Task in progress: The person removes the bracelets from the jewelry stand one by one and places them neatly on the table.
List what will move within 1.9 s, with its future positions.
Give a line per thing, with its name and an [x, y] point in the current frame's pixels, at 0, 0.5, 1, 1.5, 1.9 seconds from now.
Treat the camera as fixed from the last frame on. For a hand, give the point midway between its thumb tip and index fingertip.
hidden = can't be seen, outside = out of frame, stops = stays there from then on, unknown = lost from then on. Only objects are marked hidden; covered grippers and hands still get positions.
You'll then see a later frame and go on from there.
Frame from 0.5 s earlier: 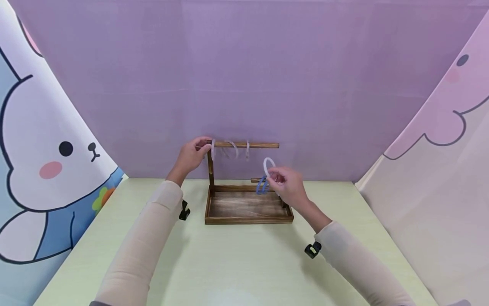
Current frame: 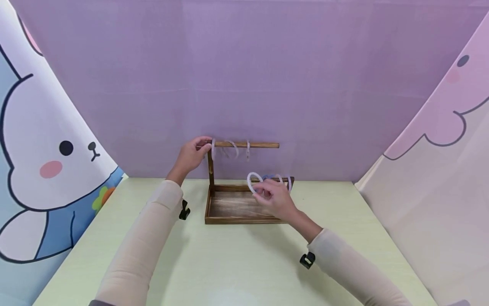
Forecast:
white bangle bracelet: [255, 184] [239, 204] [231, 218] [227, 229] [224, 240]
right hand: [252, 193] [237, 214] [229, 231] [225, 240] [223, 248]

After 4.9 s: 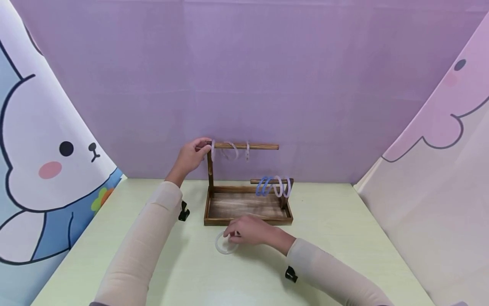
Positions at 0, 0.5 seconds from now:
right hand: [225, 240] [226, 224]

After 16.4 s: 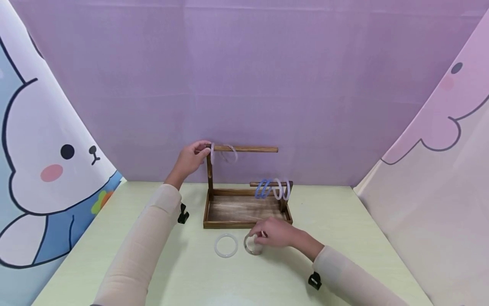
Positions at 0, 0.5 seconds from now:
right hand: [250, 240] [249, 227]

